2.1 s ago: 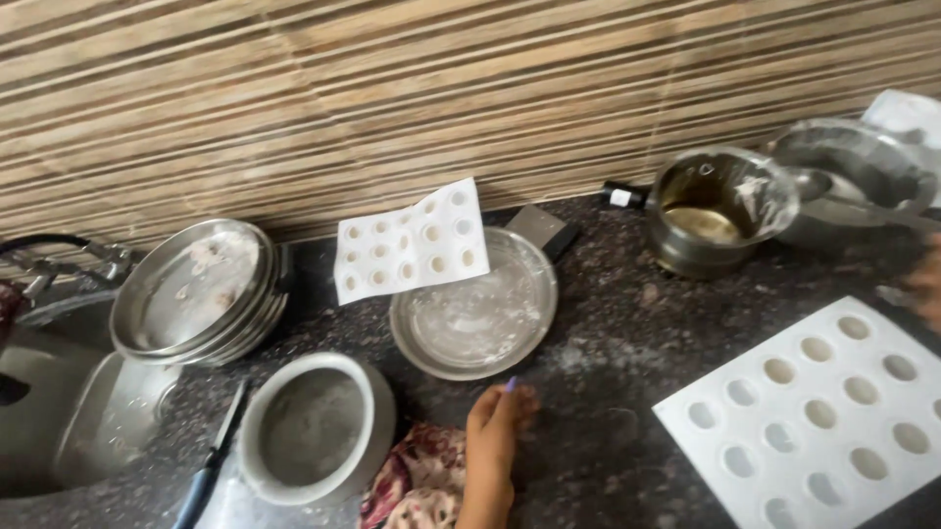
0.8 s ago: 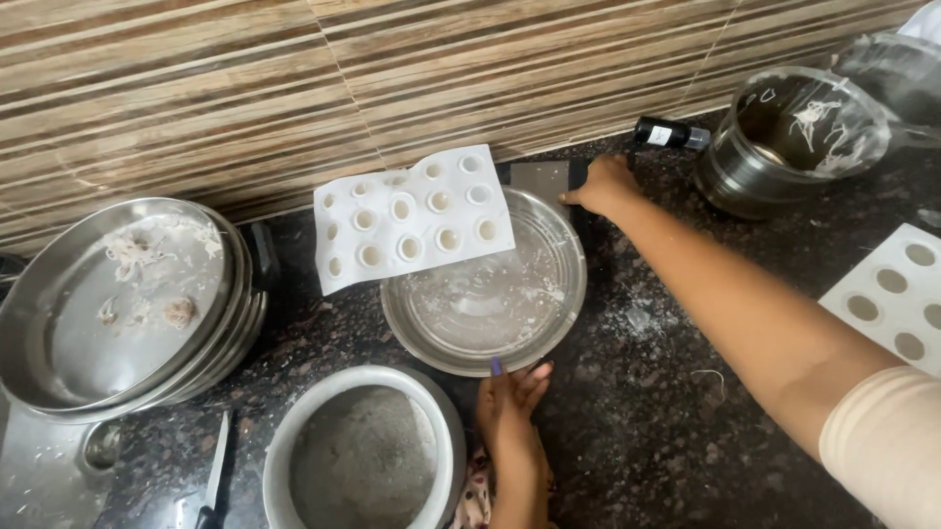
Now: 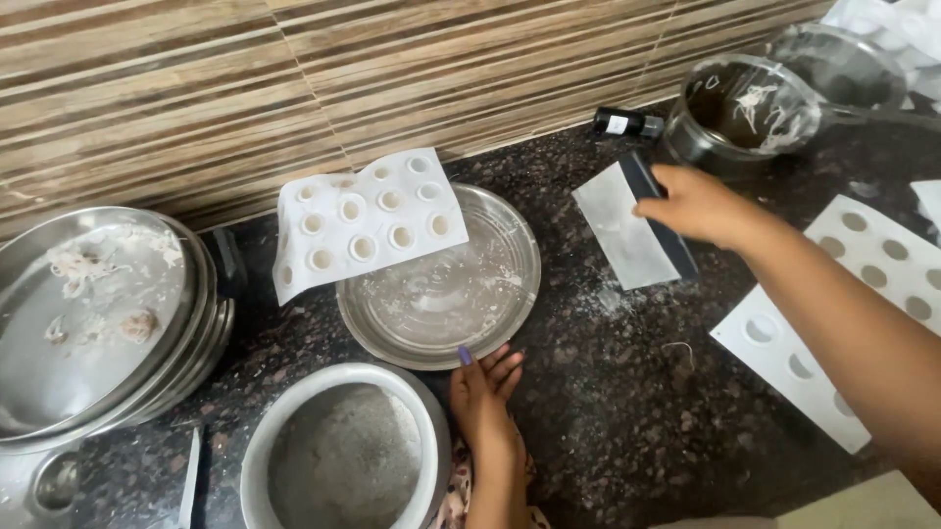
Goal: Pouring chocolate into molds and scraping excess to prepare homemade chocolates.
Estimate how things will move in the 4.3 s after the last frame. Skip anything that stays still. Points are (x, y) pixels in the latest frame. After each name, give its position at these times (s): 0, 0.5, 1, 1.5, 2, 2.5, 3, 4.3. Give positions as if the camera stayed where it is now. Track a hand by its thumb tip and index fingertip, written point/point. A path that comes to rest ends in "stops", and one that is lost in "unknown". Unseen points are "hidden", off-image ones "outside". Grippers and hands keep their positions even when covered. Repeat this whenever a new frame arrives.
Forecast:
steel bench scraper with dark handle: (634, 222) (654, 389) (647, 372) (640, 413) (624, 343) (639, 423) (630, 307) (643, 278)
right hand: (635, 214)/(635, 207) (653, 422)/(611, 378) (617, 402)/(595, 364) (634, 427)/(603, 391) (603, 366)/(585, 329) (619, 425)/(602, 387) (603, 338)/(595, 307) (613, 284)/(610, 257)

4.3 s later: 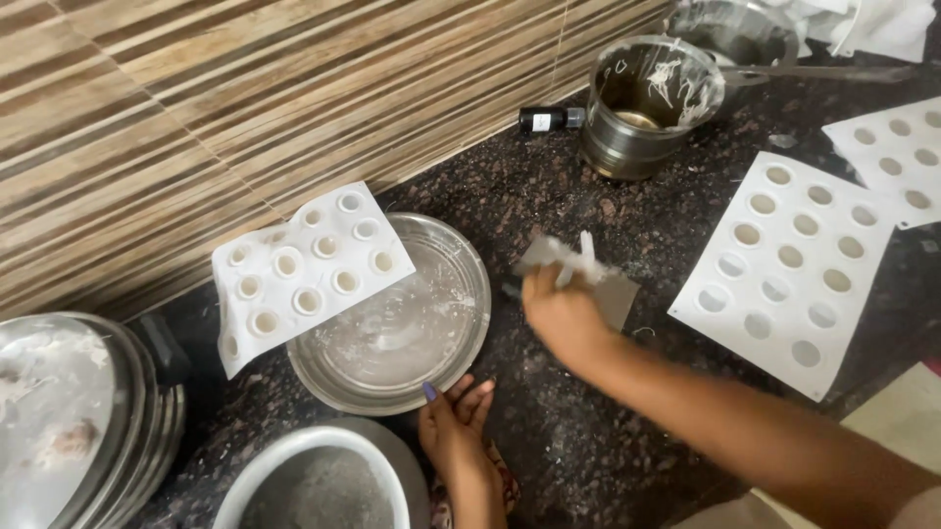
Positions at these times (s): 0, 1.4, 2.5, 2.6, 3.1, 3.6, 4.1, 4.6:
steel bench scraper with dark handle: (576, 285) (581, 300) outside outside (591, 484) (555, 413) (651, 298) (686, 400)
left hand: (428, 386)/(449, 377) (422, 391)/(441, 380) (422, 396)/(449, 386) (421, 394)/(449, 383) (421, 394)/(445, 383) (421, 397)/(447, 388) (426, 401)/(451, 387) (439, 402)/(455, 389)
right hand: (556, 288)/(547, 262) (554, 307)/(552, 283) outside outside outside/(551, 489) (539, 431)/(519, 400) (639, 288)/(637, 259) (669, 383)/(663, 354)

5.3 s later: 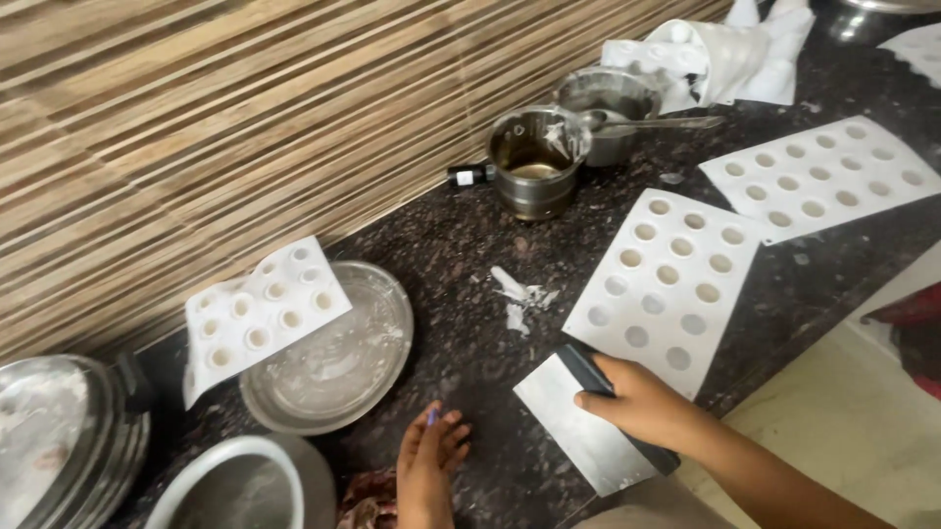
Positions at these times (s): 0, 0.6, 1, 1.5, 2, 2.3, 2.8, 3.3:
steel bench scraper with dark handle: (593, 419) (627, 243) (555, 228) (538, 252) (528, 265) (527, 268) (500, 304) (468, 343)
left hand: (432, 420)/(436, 406) (530, 375)/(528, 368) (508, 373)/(506, 367) (469, 327)/(465, 315) (461, 293)/(449, 276) (472, 276)/(455, 263) (456, 265)/(435, 257) outside/(201, 503)
right hand: (580, 403)/(582, 390) (628, 225)/(627, 213) (547, 215)/(551, 197) (523, 240)/(529, 220) (514, 251)/(521, 233) (512, 254)/(521, 241) (490, 285)/(489, 278) (452, 317)/(451, 312)

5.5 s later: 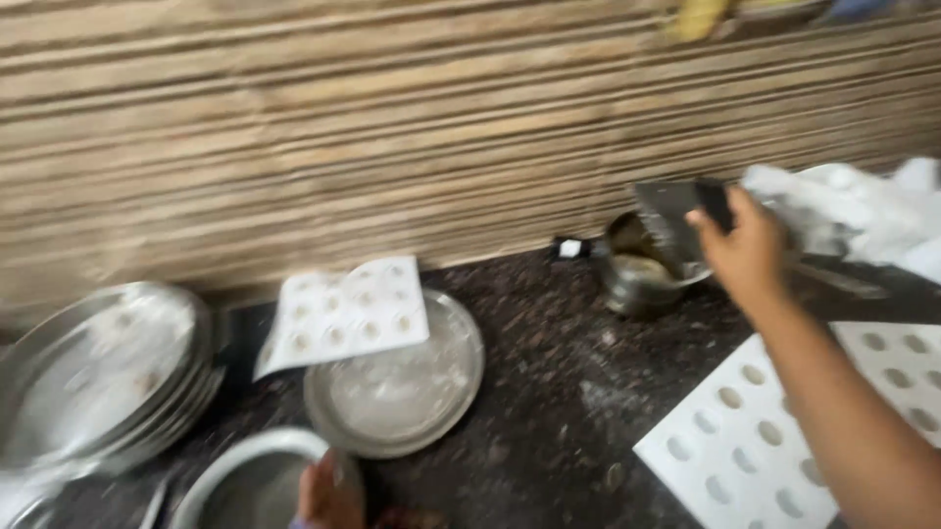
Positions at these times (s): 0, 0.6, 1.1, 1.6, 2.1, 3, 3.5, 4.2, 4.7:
steel bench scraper with dark handle: (682, 223) (563, 434) (557, 466) (555, 486) (539, 454) stops
white silicone mold with round cavities: (885, 355) (885, 355) (885, 355) (885, 355) (885, 355) (885, 355) (885, 355) outside outside
right hand: (698, 209)/(726, 205) (564, 412)/(569, 396) (556, 457)/(582, 411) (566, 505)/(588, 443) outside outside outside outside outside

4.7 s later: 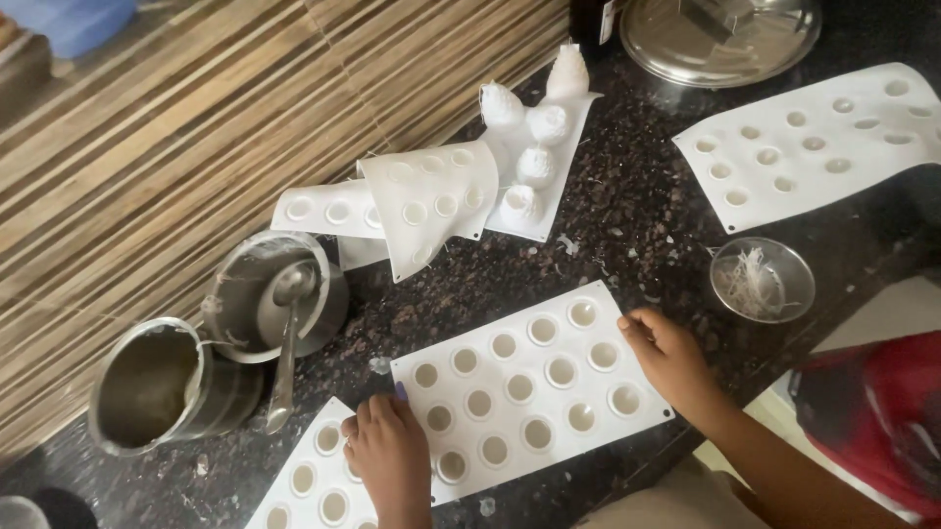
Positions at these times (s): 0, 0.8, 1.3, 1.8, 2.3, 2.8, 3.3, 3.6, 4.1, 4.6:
left hand: (395, 401)/(391, 412) (400, 397)/(394, 407) (401, 399)/(399, 401) (406, 396)/(401, 403) (414, 401)/(406, 400) (419, 409)/(406, 397) (412, 407)/(408, 406) (413, 408)/(409, 407) (411, 410)/(407, 407) (406, 412)/(401, 407)
right hand: (623, 327)/(625, 326) (627, 322)/(628, 324) (633, 317)/(632, 318) (637, 315)/(636, 317) (633, 313)/(634, 315) (629, 312)/(631, 314) (633, 309)/(633, 311) (633, 309)/(633, 311) (635, 307)/(634, 311) (638, 302)/(637, 303)

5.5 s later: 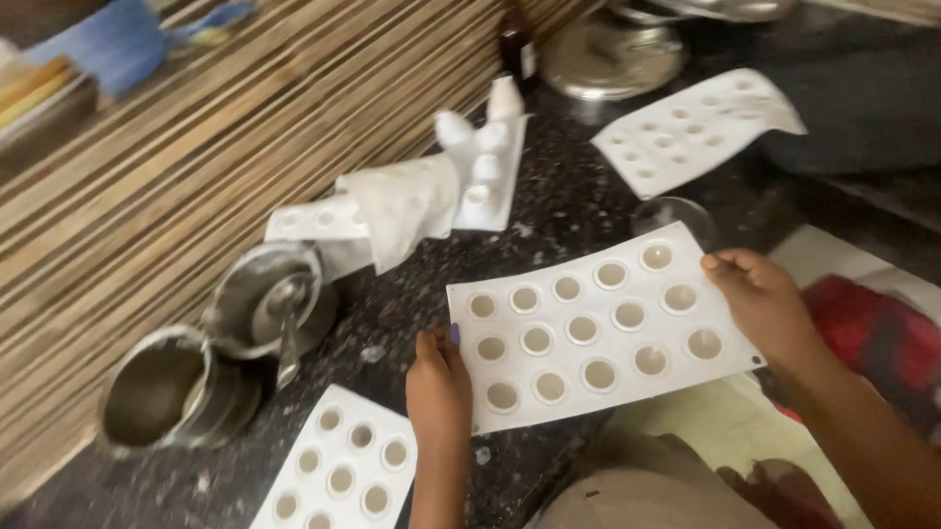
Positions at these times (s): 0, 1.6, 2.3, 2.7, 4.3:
white silicone mold with round cavities: (584, 329) outside outside outside outside
left hand: (450, 342)/(446, 342) outside outside outside outside
right hand: (708, 265)/(699, 276) outside outside outside outside

